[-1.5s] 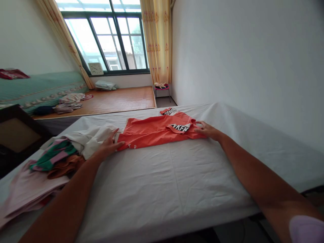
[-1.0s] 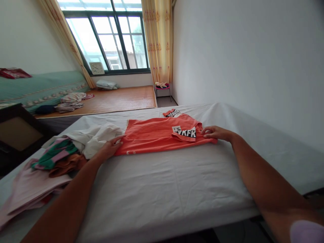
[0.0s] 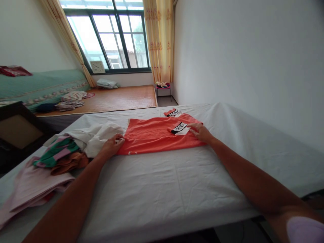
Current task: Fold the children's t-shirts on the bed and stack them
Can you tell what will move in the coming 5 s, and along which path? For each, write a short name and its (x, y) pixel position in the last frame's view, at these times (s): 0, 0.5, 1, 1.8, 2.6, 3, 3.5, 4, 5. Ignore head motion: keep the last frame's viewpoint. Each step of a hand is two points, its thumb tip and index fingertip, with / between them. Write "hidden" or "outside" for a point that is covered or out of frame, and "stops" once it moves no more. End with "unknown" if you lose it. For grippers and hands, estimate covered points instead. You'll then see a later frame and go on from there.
white cartoon t-shirt: (96, 138) (96, 138) (86, 139) stops
left hand: (126, 139)/(125, 139) (124, 136)/(124, 135) (108, 142)/(107, 139) (138, 146)/(139, 138) (182, 135)/(182, 138) (179, 131)/(173, 124) (175, 130)/(177, 121) (176, 133)/(182, 120) (179, 136)/(182, 136)
right hand: (190, 130)/(186, 127) (187, 138)/(182, 133) (187, 138)/(182, 134) (189, 134)/(188, 128) (184, 127)/(182, 123) (186, 125)/(184, 122) (185, 124)/(185, 119) (188, 126)/(185, 117) (192, 127)/(189, 125)

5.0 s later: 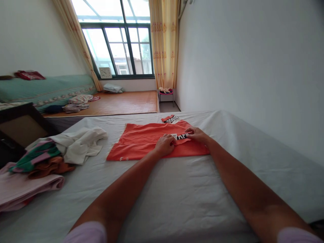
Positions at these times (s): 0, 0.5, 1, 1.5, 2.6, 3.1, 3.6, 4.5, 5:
orange printed t-shirt: (157, 139) (154, 139) (153, 141) (155, 142) (152, 146) (155, 146) (153, 145) (156, 146) (157, 146)
left hand: (173, 144)/(176, 144) (175, 142)/(177, 141) (166, 136)/(165, 132) (126, 126)/(125, 124) (119, 142)/(124, 144) (141, 144)/(150, 141) (168, 138)/(169, 136) (119, 138)/(118, 134) (122, 141)/(116, 140)
right hand: (187, 134)/(185, 133) (179, 138)/(172, 134) (181, 137)/(180, 132) (180, 130)/(180, 130) (190, 149)/(182, 148) (188, 155)/(180, 157) (190, 142)/(189, 143) (195, 150)/(184, 145) (186, 149)/(181, 142)

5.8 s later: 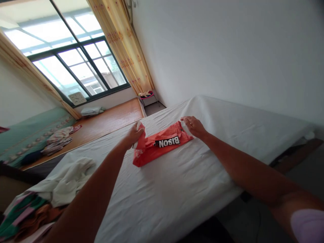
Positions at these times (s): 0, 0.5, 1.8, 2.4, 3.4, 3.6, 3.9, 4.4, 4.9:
orange printed t-shirt: (159, 144) (172, 138) (166, 139) (193, 122) stops
white cartoon t-shirt: (66, 181) (66, 181) (66, 181) (66, 181) (66, 181) (75, 180) (115, 144) (149, 147) (150, 155)
left hand: (144, 130)/(143, 130) (172, 118)/(169, 117) (158, 147)/(158, 139) (153, 145)/(154, 141) unknown
right hand: (185, 119)/(181, 120) (190, 115)/(186, 115) (168, 131)/(169, 128) (203, 116)/(203, 119) (152, 154)/(155, 155) (151, 155)/(155, 156) (151, 150)/(152, 147) (168, 125)/(168, 123) (166, 126)/(165, 131)

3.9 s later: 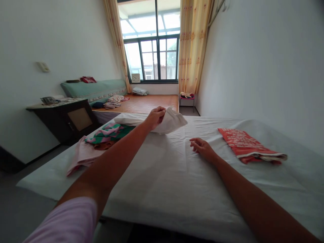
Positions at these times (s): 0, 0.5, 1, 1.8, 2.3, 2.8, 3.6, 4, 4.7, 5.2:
white cartoon t-shirt: (165, 122) (184, 140) (186, 147) (182, 132) (178, 141) (183, 140) (180, 139) (180, 138) (180, 151) (182, 152)
left hand: (168, 113)/(167, 115) (157, 134)/(159, 132) (164, 141)/(167, 137) (162, 109)/(161, 102) (152, 143)/(155, 137) (147, 139)/(151, 138) (145, 141)/(148, 137) (147, 140)/(149, 137) (141, 135)/(145, 136) (151, 130)/(153, 130)
right hand: (191, 143)/(190, 142) (216, 131)/(216, 130) (220, 131)/(214, 135) (221, 111)/(224, 108) (196, 141)/(200, 140) (209, 138)/(207, 133) (206, 164)/(201, 158) (205, 158)/(202, 157) (209, 153)/(207, 156) (212, 139)/(213, 142)

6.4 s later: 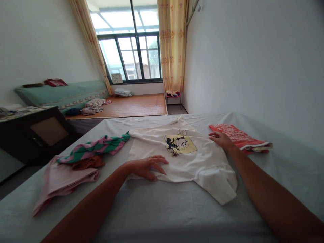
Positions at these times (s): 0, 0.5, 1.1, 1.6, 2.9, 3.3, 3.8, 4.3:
white cartoon t-shirt: (178, 153) (179, 153) (176, 154) (176, 154) (172, 142) (171, 146) (170, 146) (169, 146)
left hand: (156, 184)/(166, 176) (153, 182)/(160, 185) (152, 185)/(159, 186) (144, 180)/(153, 177) (136, 146)/(135, 141) (135, 161)/(138, 160) (136, 160)/(136, 162) (136, 159)/(136, 162)
right hand: (208, 138)/(207, 136) (213, 139)/(212, 139) (194, 131)/(194, 130) (203, 129)/(201, 128) unknown

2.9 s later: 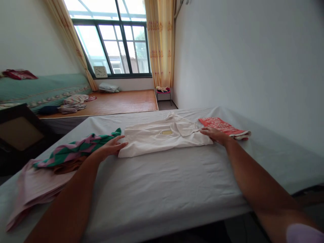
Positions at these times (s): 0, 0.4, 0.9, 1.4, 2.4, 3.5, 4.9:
left hand: (128, 143)/(126, 138) (128, 158)/(131, 156) (129, 156)/(129, 159) (129, 156)/(129, 159) (138, 138)/(140, 137) (176, 139)/(181, 138) (131, 134)/(125, 132)

